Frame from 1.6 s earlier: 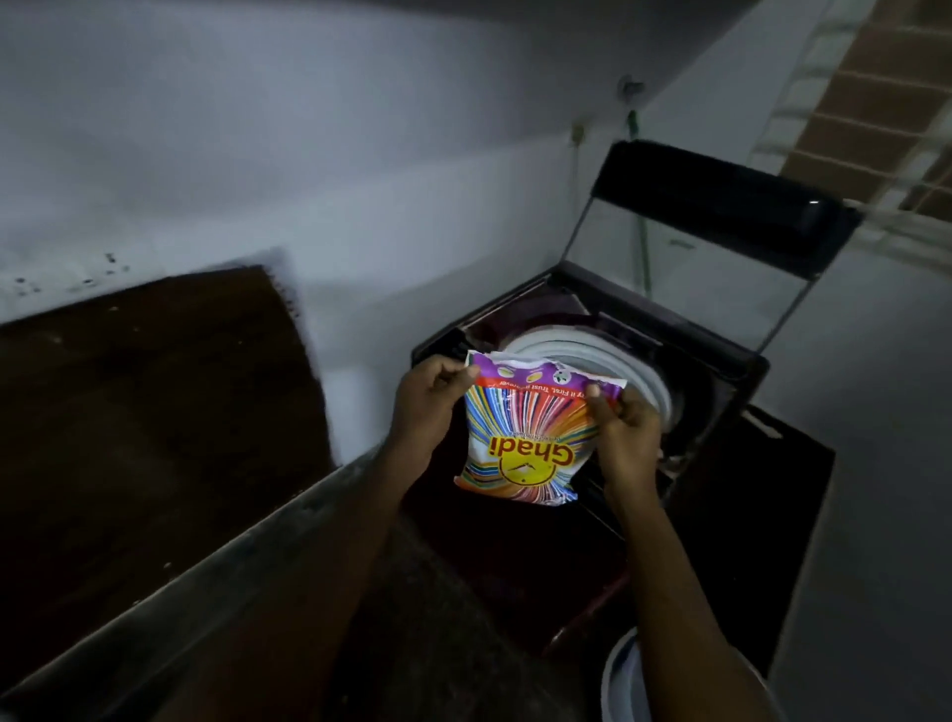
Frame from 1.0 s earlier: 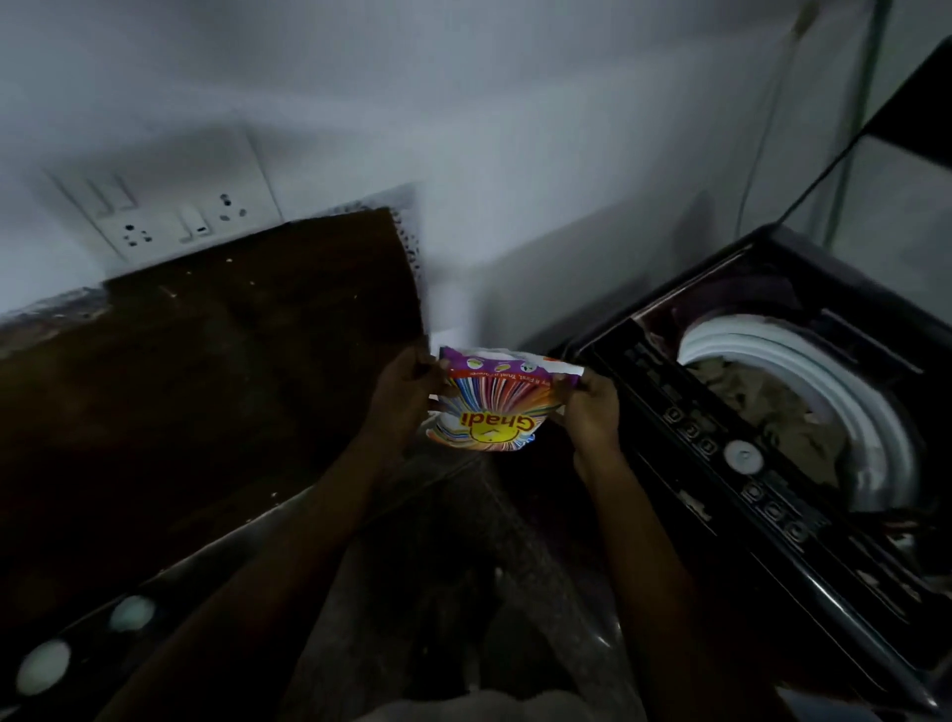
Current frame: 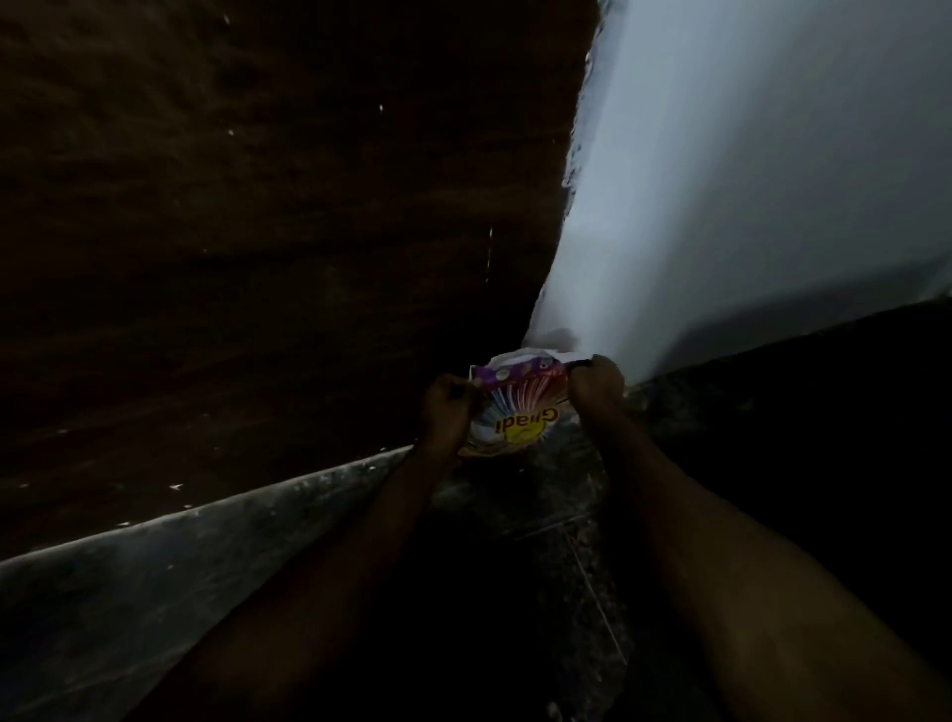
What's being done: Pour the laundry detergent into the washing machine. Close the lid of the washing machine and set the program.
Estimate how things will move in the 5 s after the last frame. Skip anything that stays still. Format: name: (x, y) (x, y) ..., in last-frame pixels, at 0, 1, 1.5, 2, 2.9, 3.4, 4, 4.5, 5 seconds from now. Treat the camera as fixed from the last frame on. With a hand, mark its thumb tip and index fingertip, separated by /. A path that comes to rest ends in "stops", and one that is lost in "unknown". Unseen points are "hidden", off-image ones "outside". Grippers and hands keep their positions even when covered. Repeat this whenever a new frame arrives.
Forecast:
colorful Ghadi detergent packet: (518, 402) (524, 390) (540, 359) stops
left hand: (476, 389)/(473, 392) (513, 388)/(501, 372) (677, 191)/(652, 162) unknown
right hand: (576, 367)/(573, 374) (564, 376)/(556, 380) (901, 149)/(820, 207) unknown

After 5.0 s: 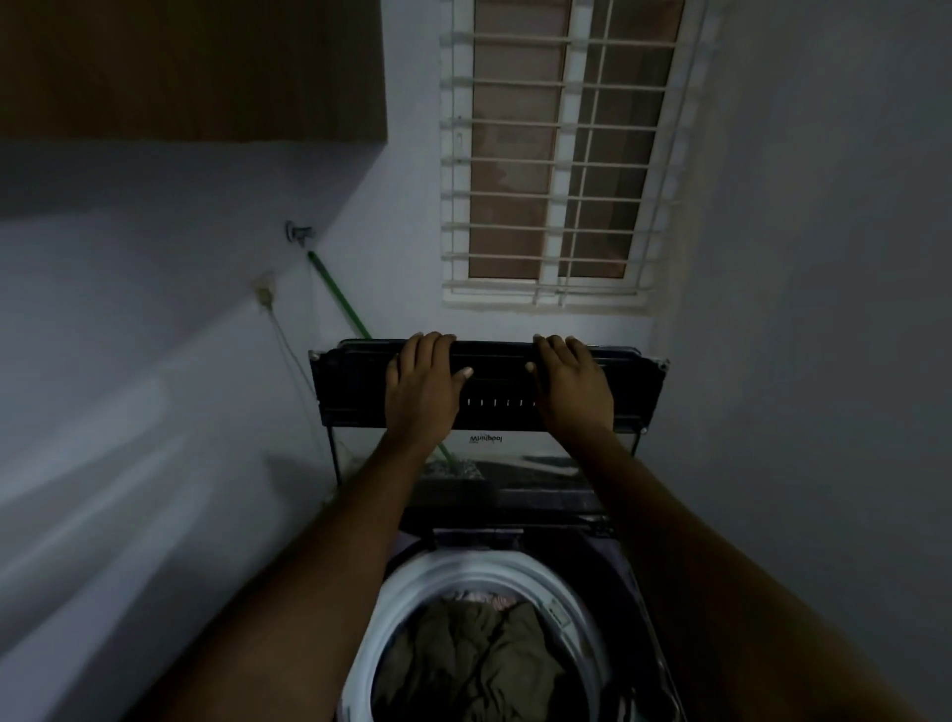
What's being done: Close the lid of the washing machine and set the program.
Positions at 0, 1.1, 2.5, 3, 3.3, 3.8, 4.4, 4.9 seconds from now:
black-framed glass washing machine lid: (486, 432) (485, 597) (481, 660) stops
left hand: (466, 367)/(447, 341) outside/(439, 716) outside outside outside outside outside outside
right hand: (532, 365)/(541, 341) (512, 678)/(540, 690) outside outside outside outside stops

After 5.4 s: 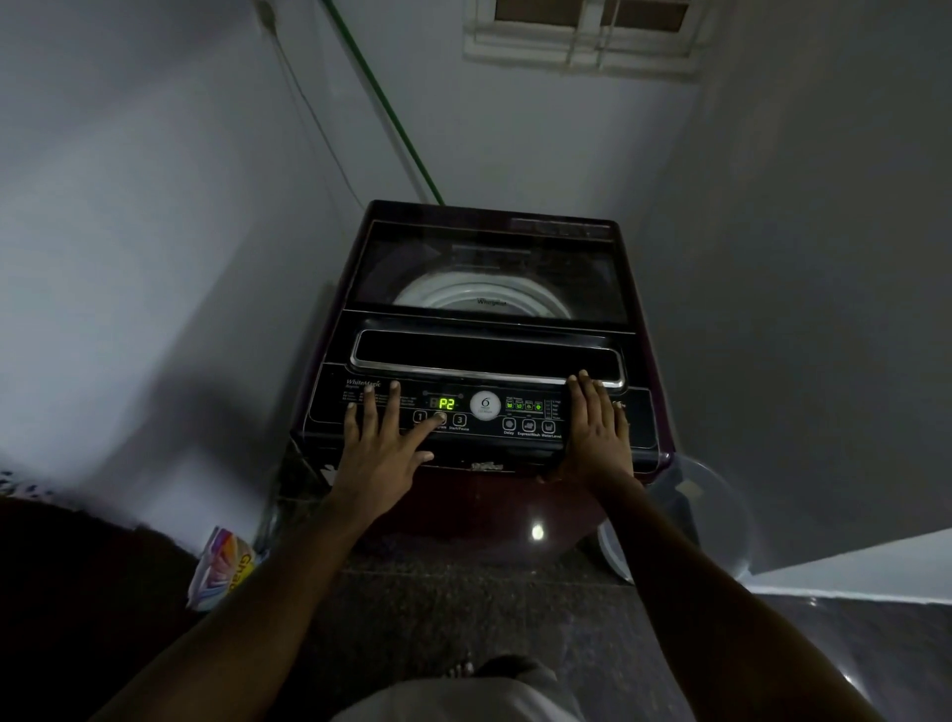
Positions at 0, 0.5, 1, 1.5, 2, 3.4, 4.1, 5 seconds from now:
left hand: (426, 454)/(431, 411) (426, 453)/(430, 408) (431, 450)/(444, 400) (431, 448)/(452, 401) (432, 451)/(451, 401) (439, 465)/(408, 354) stops

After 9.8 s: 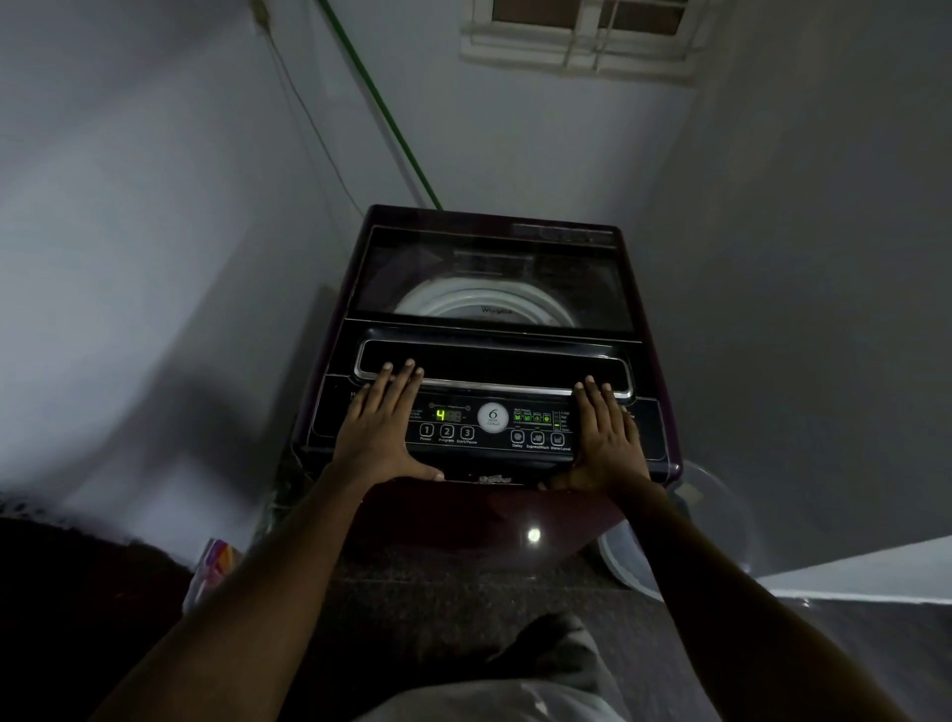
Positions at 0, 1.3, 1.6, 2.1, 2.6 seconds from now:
left hand: (446, 478)/(414, 365) (451, 455)/(415, 366) stops
right hand: (535, 488)/(581, 384) (528, 461)/(582, 383) stops

